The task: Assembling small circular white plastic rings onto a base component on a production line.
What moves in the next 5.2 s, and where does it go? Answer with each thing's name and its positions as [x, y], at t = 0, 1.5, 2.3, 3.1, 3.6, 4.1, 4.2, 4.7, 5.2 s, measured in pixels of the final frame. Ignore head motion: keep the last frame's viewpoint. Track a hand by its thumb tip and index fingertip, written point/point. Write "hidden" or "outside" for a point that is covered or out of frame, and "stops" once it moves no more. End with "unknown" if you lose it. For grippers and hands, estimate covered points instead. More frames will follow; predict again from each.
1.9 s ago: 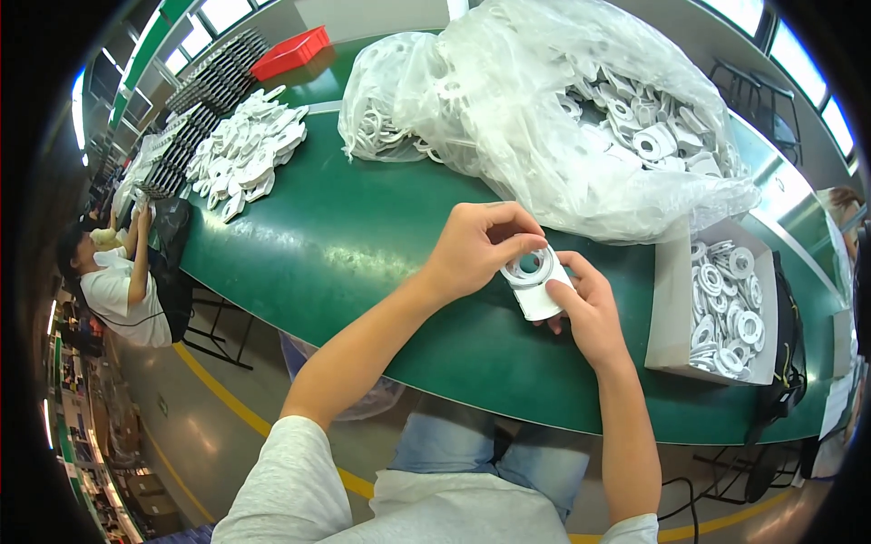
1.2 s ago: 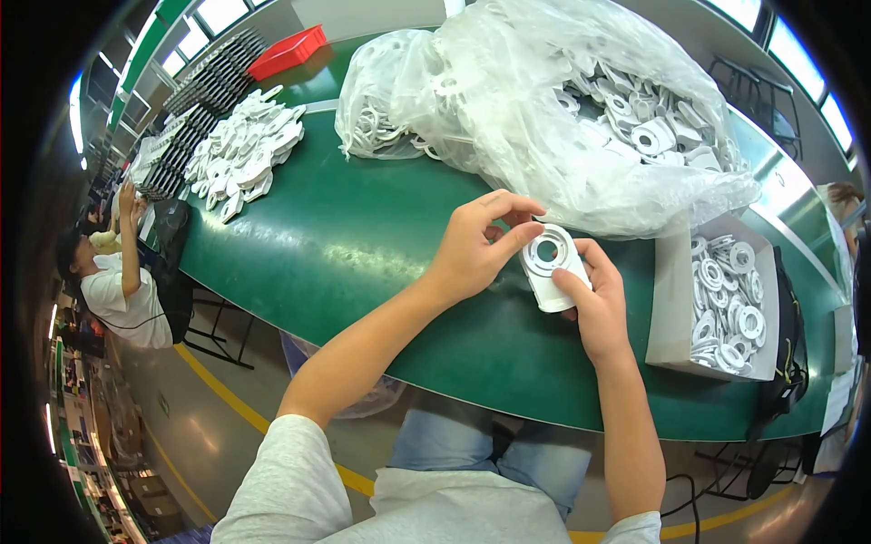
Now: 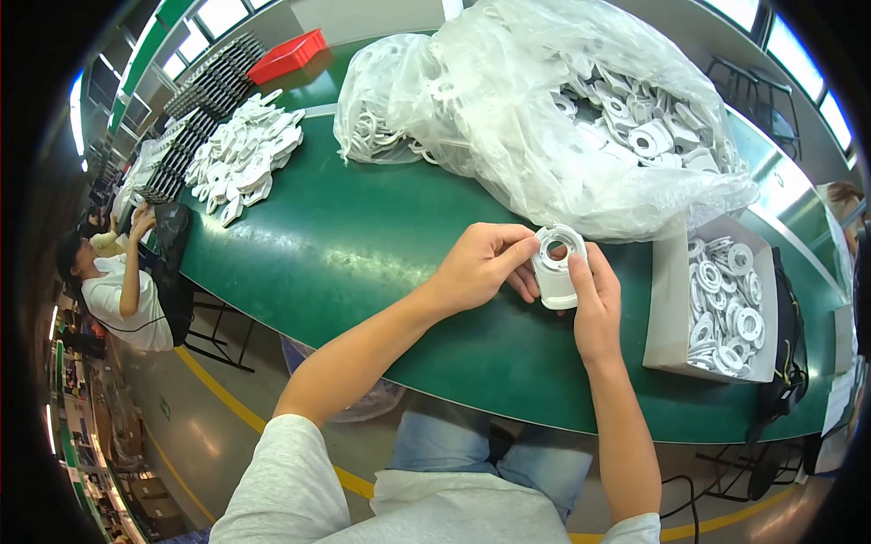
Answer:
white plastic base plate: [559, 268] [259, 175] hidden hidden hidden hidden hidden hidden hidden
white plastic base plate: hidden hidden [643, 141] [524, 249] [538, 258] [534, 269] stops
white plastic disc insert: hidden hidden hidden hidden [587, 229] [540, 251] stops
left hand: [537, 242]/[546, 261] [247, 161]/[240, 157] [633, 141]/[620, 128] [695, 284]/[694, 280] [589, 241]/[601, 227] [516, 270]/[538, 266] [513, 269]/[534, 267] [419, 168]/[429, 161] [414, 157]/[418, 158]
right hand: [576, 252]/[556, 250] [553, 258]/[538, 256] [532, 269]/[528, 265] [514, 259]/[524, 242] [526, 266]/[533, 236] [528, 281]/[532, 244] [528, 279]/[532, 242] [539, 277]/[540, 245] [541, 277]/[542, 245]

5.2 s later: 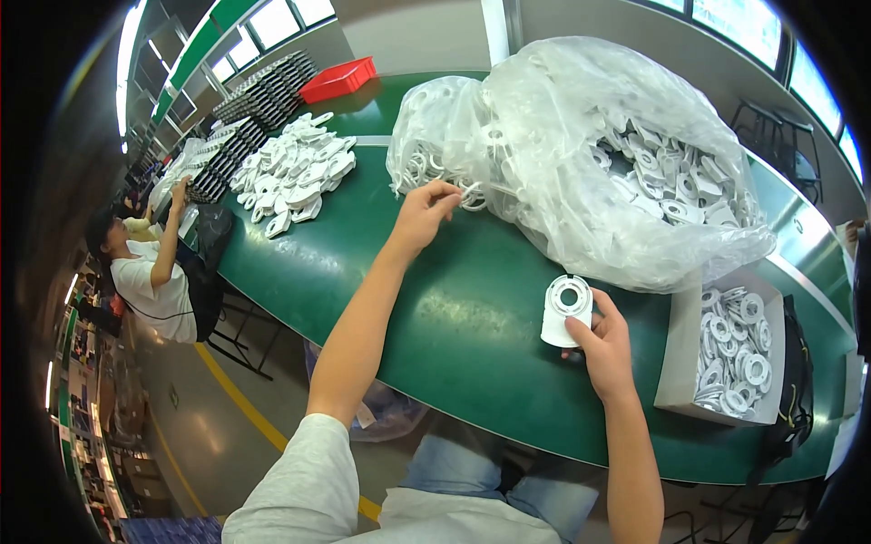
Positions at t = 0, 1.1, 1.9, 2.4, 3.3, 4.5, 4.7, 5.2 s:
white plastic base plate: [566, 311] [569, 314] [564, 313] [560, 314] [554, 327] [577, 309] [584, 311] [572, 332]
white plastic disc insert: [569, 296] [570, 299] [566, 298] [563, 299] [554, 309] [577, 293] [581, 294] hidden
thin white plastic ring: [460, 193] [446, 178] [445, 166] [456, 174] [554, 311] [579, 290] [583, 291] [575, 315]
tangle of white plastic rings: [471, 197] [465, 192] [468, 185] [455, 217] stops
left hand: [460, 198]/[463, 198] [436, 182]/[438, 180] [435, 176]/[438, 172] [441, 174]/[450, 163] [568, 290]/[563, 285] [563, 280]/[565, 283] [564, 286]/[567, 287] [573, 305]/[578, 300]
right hand: [568, 319]/[571, 290] [569, 321]/[572, 290] [567, 321]/[570, 291] [563, 324]/[566, 293] [559, 338]/[557, 298] [577, 313]/[582, 288] [584, 306]/[578, 291] [585, 307]/[574, 322]

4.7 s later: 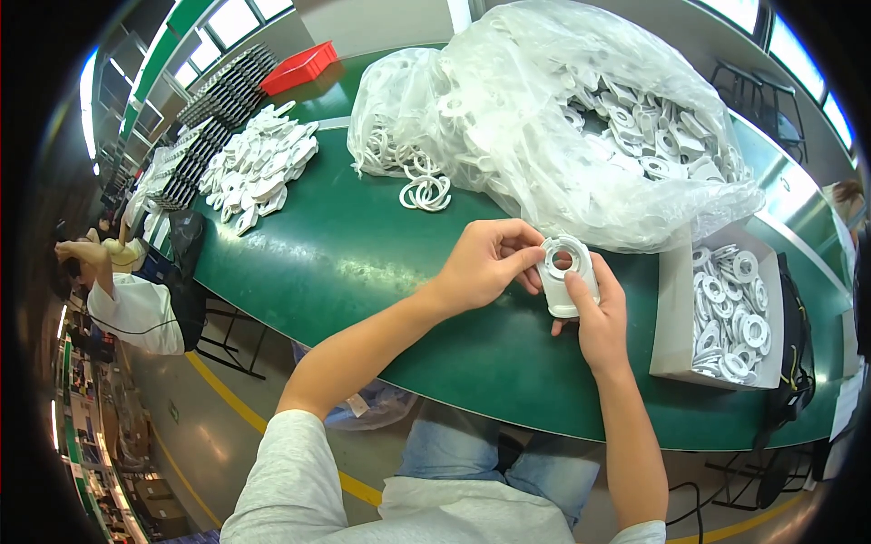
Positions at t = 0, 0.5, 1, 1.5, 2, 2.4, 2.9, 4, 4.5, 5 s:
white plastic base plate: [568, 277] [557, 301] [539, 285] [299, 150] [322, 162] stops
thin white plastic ring: [563, 257] [557, 282] [519, 269] hidden hidden hidden hidden hidden hidden hidden
white plastic base plate: hidden hidden hidden hidden hidden [616, 147] [573, 263] [561, 285] stops
left hand: [543, 252]/[546, 254] [553, 272]/[559, 266] [515, 266]/[523, 255] [307, 127]/[294, 108] [633, 138]/[633, 129] [604, 159]/[606, 156] [706, 290]/[708, 284] [555, 260]/[553, 251] [427, 189]/[431, 179] [410, 206]/[415, 201]
right hand: [566, 272]/[559, 257] [567, 273]/[557, 290] [596, 263]/[572, 270] [553, 269]/[545, 271] [539, 284]/[536, 290] [583, 256]/[565, 248] [572, 267]/[573, 249] [562, 273]/[551, 262] stops

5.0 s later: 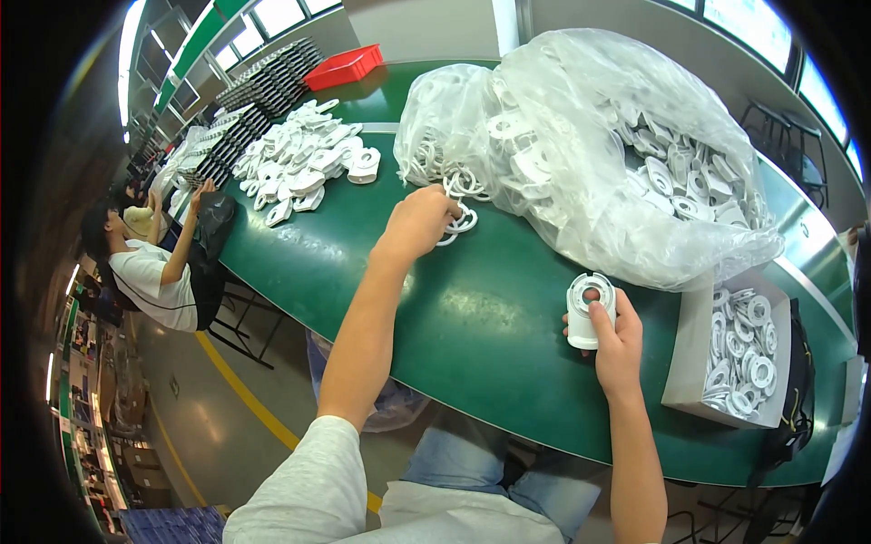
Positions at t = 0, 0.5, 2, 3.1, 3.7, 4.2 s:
thin white plastic ring: [456, 189] [456, 186] [580, 302] [601, 287] [602, 301] [590, 297]
left hand: [449, 219]/[454, 215] [445, 188]/[443, 189] [589, 290]/[598, 279] [588, 275]/[592, 276] [598, 291]/[605, 286] [585, 310]/[605, 279]
right hand: [595, 300]/[585, 291] [596, 300]/[586, 294] [583, 309]/[573, 295] [598, 304]/[595, 281] [611, 293]/[592, 302] [623, 288]/[591, 296]

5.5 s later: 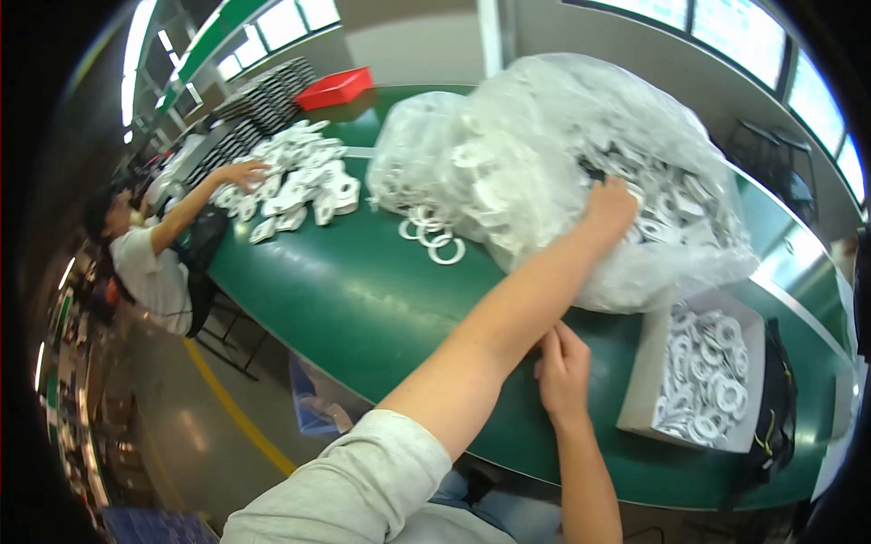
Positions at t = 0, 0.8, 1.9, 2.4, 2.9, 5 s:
white plastic base plate: hidden [629, 202] [536, 299] [539, 338] [536, 324] [533, 325]
white plastic disc insert: hidden hidden hidden [642, 307] [537, 307] [534, 309]
left hand: [617, 211]/[619, 203] [634, 225]/[615, 200] [686, 360]/[695, 348] [611, 303]/[643, 302] [501, 325]/[536, 316] [480, 274]/[490, 258]
right hand: [547, 324]/[532, 337] [528, 331]/[524, 330] [522, 325]/[531, 309] [531, 330]/[529, 306] [531, 336]/[525, 304] [529, 334]/[522, 316]

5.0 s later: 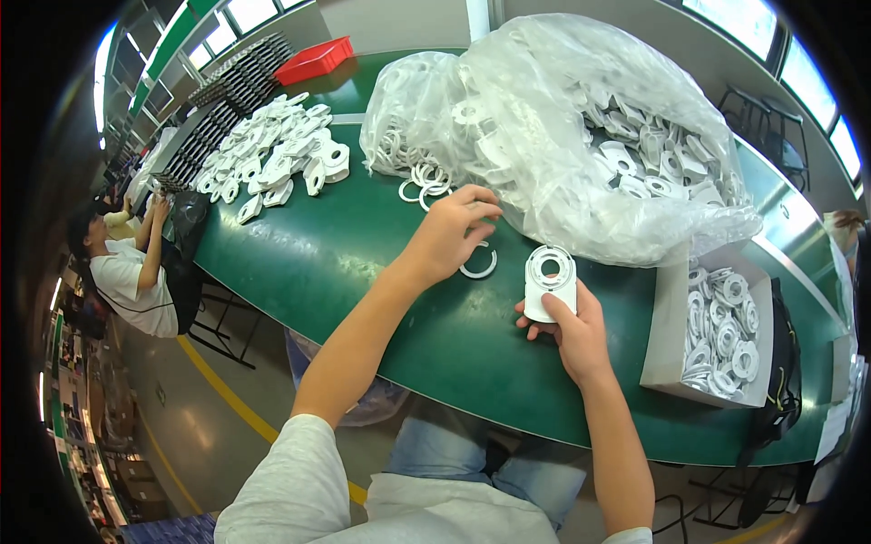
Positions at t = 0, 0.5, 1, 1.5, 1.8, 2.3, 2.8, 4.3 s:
white plastic base plate: [550, 284] [550, 285] [550, 286] [546, 287] [548, 289] [550, 289] [549, 293] [544, 307]
white plastic disc insert: [550, 268] [550, 268] [550, 269] [546, 270] [547, 272] [550, 273] [549, 277] [545, 291]
thin white plastic ring: [478, 260] [508, 223] [545, 264] [540, 271] [547, 271] [549, 273] [549, 274] [544, 288]
left hand: [490, 234]/[500, 217] [496, 235]/[497, 227] [528, 244]/[529, 258] [528, 250]/[526, 254] [534, 254]/[531, 254] [533, 256]/[535, 248] [536, 258]/[539, 248] [549, 283]/[549, 276]

